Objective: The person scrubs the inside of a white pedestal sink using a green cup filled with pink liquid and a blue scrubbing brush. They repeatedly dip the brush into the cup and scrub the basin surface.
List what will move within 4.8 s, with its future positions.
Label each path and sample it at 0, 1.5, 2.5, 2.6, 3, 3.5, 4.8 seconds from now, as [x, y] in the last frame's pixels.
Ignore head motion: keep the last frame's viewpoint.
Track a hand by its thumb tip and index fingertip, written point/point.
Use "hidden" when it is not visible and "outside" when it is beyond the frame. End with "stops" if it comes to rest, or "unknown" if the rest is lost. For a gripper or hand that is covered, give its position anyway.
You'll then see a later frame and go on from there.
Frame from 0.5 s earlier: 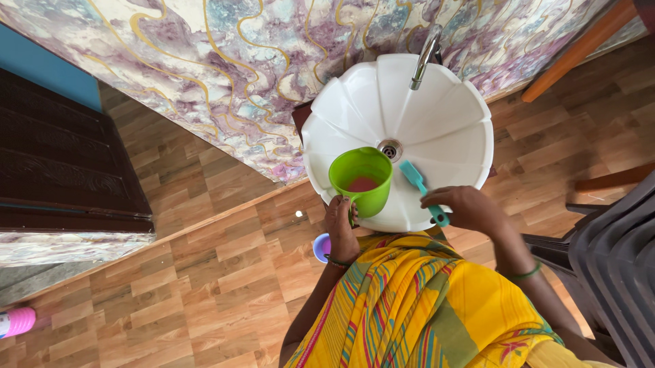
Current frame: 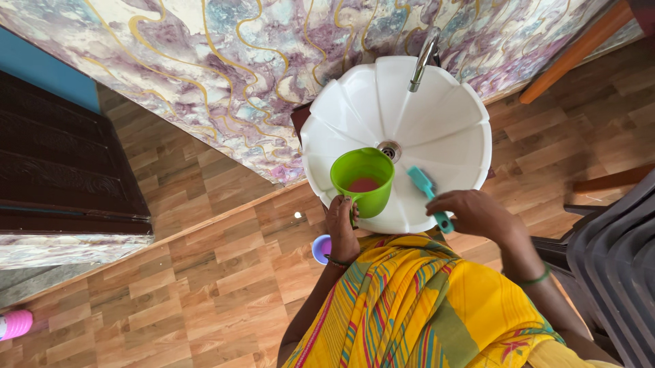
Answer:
blue scrubbing brush: [430, 197] [448, 194] [437, 195] [438, 202] [430, 201] [425, 207] [414, 195]
left hand: [347, 199]/[353, 204] [348, 200]/[354, 205] [348, 200]/[353, 206] [347, 200]/[353, 205] [344, 198]/[351, 204] [345, 198]/[351, 205] [350, 176]/[342, 186]
right hand: [454, 221]/[430, 212] [463, 222]/[445, 208] [462, 224]/[436, 209] [458, 226]/[437, 212] [451, 224]/[428, 211] [439, 233]/[426, 221] [425, 217]/[413, 205]

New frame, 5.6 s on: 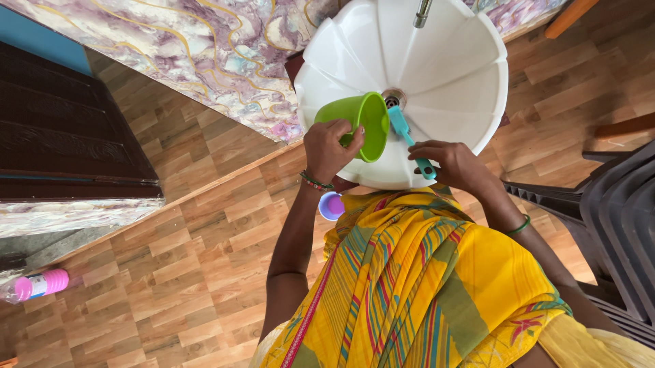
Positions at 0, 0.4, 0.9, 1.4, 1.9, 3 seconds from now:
green plastic cup: [356, 125] [353, 122] [351, 123] [341, 121] [345, 129] [330, 129]
blue scrubbing brush: [410, 142] [404, 139] [402, 152] [395, 159] [395, 136] [411, 136]
left hand: [361, 126]/[345, 137] [363, 128]/[350, 136] [360, 128]/[345, 138] [320, 124]/[315, 137] [306, 136]/[312, 151] [300, 156]/[311, 162]
right hand: [429, 170]/[410, 156] [412, 165]/[405, 151] [415, 179]/[404, 165] [413, 183]/[400, 172] [408, 161]/[397, 154] [425, 170]/[410, 161]

